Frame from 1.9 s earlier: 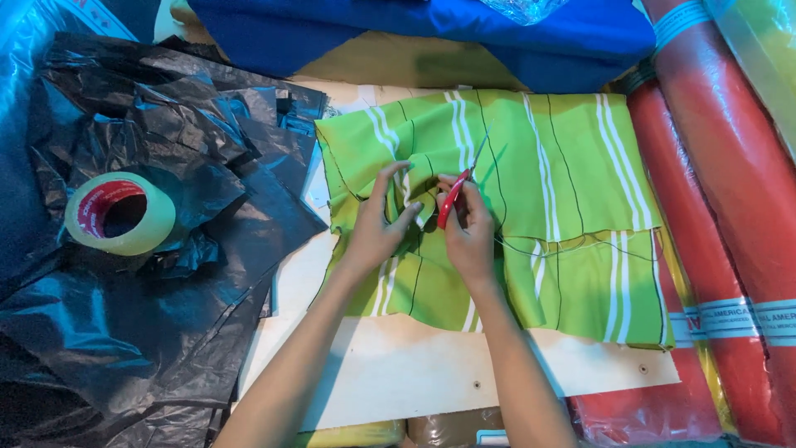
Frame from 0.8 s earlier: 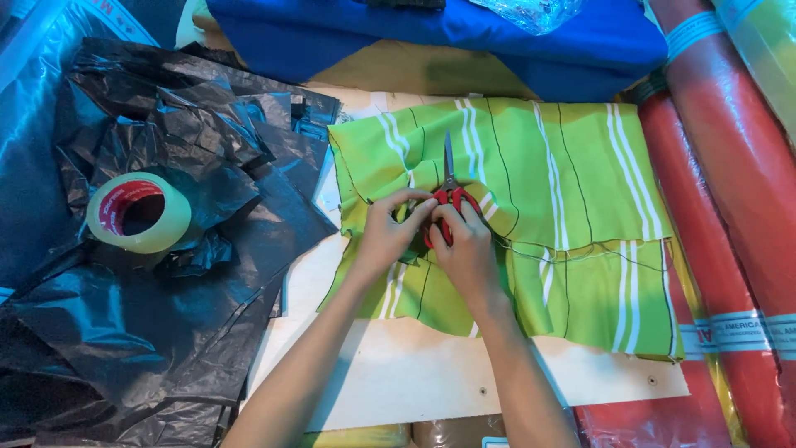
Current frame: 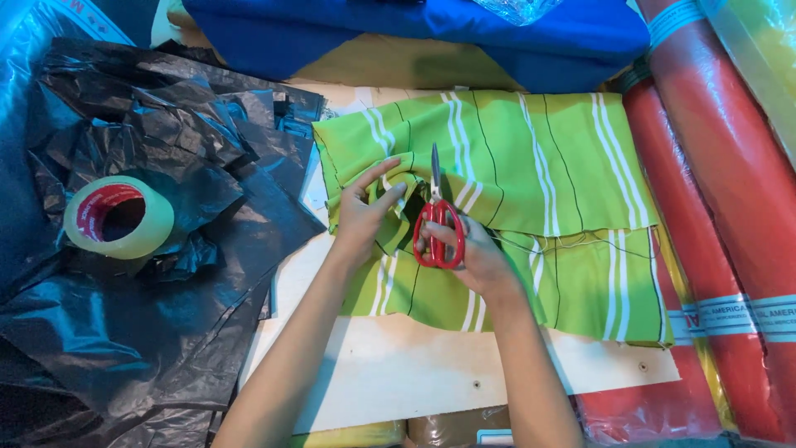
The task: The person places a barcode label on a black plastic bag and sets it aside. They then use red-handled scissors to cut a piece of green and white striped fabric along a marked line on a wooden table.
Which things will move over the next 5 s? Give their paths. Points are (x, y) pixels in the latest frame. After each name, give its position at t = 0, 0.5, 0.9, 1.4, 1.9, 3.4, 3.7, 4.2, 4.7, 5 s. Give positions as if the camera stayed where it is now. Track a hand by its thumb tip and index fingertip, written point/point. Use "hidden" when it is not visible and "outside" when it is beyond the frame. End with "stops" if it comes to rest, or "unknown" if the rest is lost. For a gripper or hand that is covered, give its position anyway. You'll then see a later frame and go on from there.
red-handled scissors: (438, 209) (455, 221) (446, 201) (446, 216) (433, 213) stops
left hand: (401, 185)/(396, 156) (393, 181)/(387, 149) (406, 193)/(419, 174) (399, 148)/(390, 131) (411, 175)/(397, 145) (410, 179)/(394, 147) stops
right hand: (428, 225)/(422, 216) (467, 206)/(440, 238) (449, 190)/(431, 211) (451, 206)/(435, 235) (429, 211)/(422, 232) (422, 212)/(422, 242) (427, 214)/(423, 243) stops

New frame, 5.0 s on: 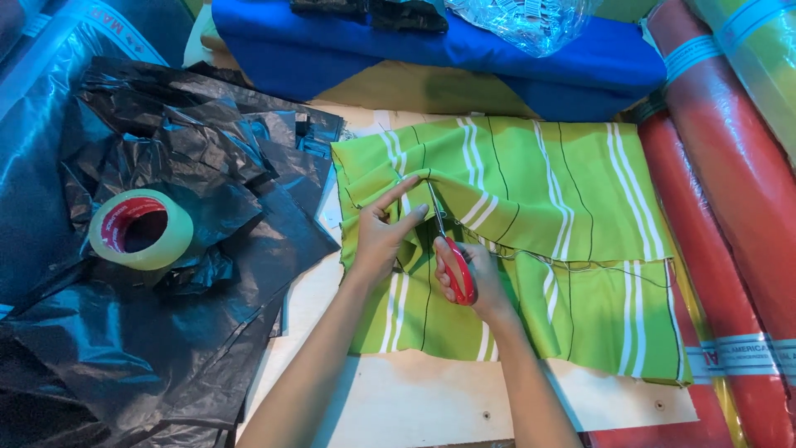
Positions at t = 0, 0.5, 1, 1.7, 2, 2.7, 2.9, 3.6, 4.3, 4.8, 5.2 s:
left hand: (427, 208)/(414, 173) (430, 211)/(418, 174) (429, 212)/(417, 174) (432, 217)/(423, 179) (422, 197)/(411, 192) (433, 208)/(418, 175) (435, 208)/(419, 177) (440, 215)/(427, 186) (427, 205)/(414, 199) (437, 216)/(427, 205) (436, 218)/(427, 209)

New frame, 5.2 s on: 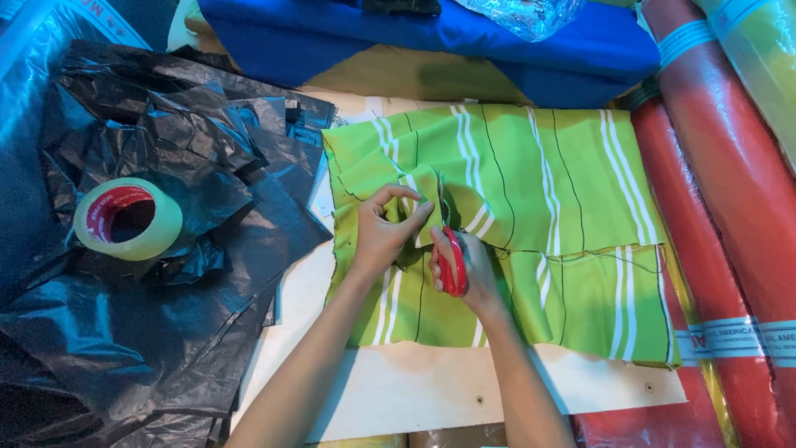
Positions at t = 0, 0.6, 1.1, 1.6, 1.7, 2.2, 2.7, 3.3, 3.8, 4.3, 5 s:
red-handled scissors: (445, 231) (444, 231) (445, 232) (443, 233) (443, 232) (442, 233) (444, 233) (445, 233) (447, 231) (446, 227) (422, 219)
left hand: (429, 206)/(420, 197) (423, 197)/(424, 171) (427, 201)/(425, 174) (429, 203)/(425, 176) (429, 202)/(425, 175) (406, 173)/(380, 145) (413, 195)/(397, 171) (422, 196)/(408, 180) (422, 197)/(408, 178) (417, 193)/(411, 171) (400, 181)/(389, 178)
right hand: (432, 228)/(432, 262) (432, 230)/(429, 263) (430, 229)/(428, 265) (431, 227)/(428, 264) (430, 226)/(428, 266) (430, 229)/(426, 267) (433, 231)/(426, 265) (435, 230)/(427, 261) (438, 230)/(429, 261) (434, 225)/(428, 255) (412, 219)/(407, 248)

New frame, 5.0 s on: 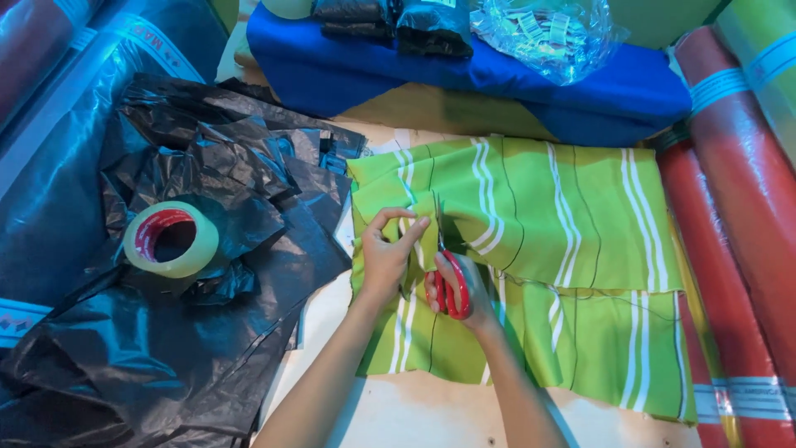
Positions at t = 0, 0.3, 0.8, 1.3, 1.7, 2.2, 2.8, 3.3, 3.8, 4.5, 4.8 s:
left hand: (425, 219)/(414, 215) (430, 225)/(415, 215) (438, 230)/(422, 216) (442, 231)/(422, 216) (440, 231)/(421, 214) (436, 227)/(421, 216) (441, 236)/(427, 223) (399, 205)/(374, 191) (408, 213)/(425, 205) (432, 234)/(419, 222) (433, 228)/(417, 223)
right hand: (434, 255)/(427, 282) (435, 260)/(428, 286) (436, 259)/(435, 289) (439, 259)/(439, 290) (438, 260)/(439, 293) (439, 260)/(437, 291) (441, 258)/(440, 289) (446, 254)/(445, 288) (439, 265)/(446, 296) (439, 262)/(439, 303) (439, 262)/(438, 304)

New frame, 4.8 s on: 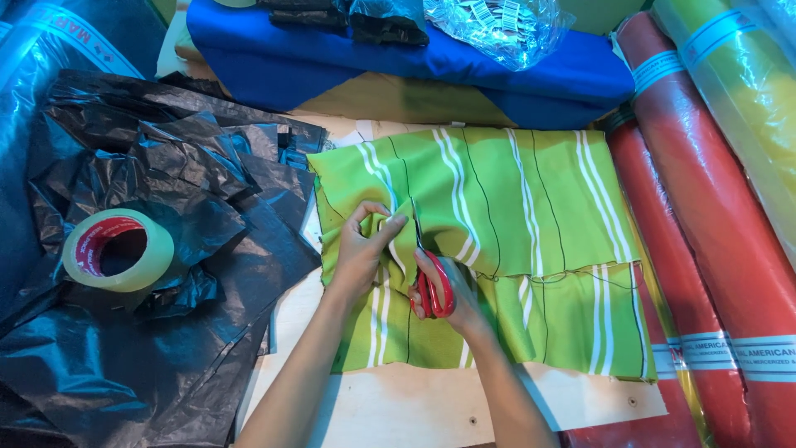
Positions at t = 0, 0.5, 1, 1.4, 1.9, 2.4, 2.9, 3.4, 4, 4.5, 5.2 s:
left hand: (400, 218)/(384, 215) (409, 226)/(386, 219) (412, 226)/(387, 218) (411, 227)/(385, 220) (397, 219)/(373, 225) (397, 221)/(373, 227) stops

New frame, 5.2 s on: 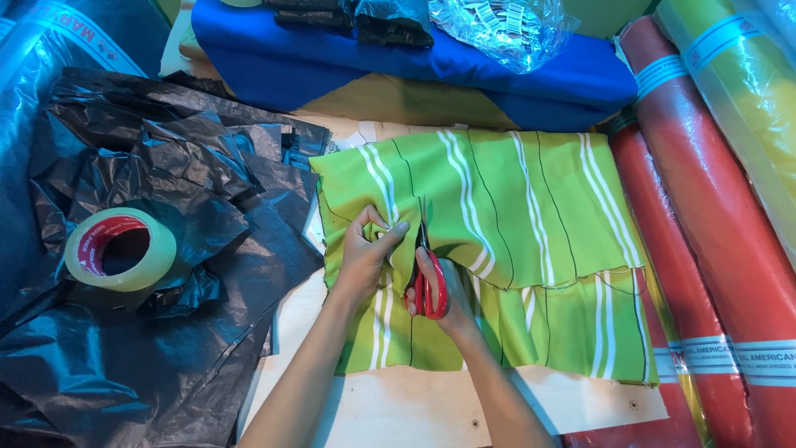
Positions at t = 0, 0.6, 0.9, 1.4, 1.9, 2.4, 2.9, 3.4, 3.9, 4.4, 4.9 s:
left hand: (400, 227)/(380, 233) (400, 226)/(381, 232) (397, 226)/(379, 231) (390, 236)/(399, 200) (391, 240)/(404, 207) (391, 239)/(402, 208) (390, 214)/(359, 170) (403, 217)/(397, 204) (406, 220)/(400, 210) (407, 220)/(401, 211) (398, 225)/(397, 217)

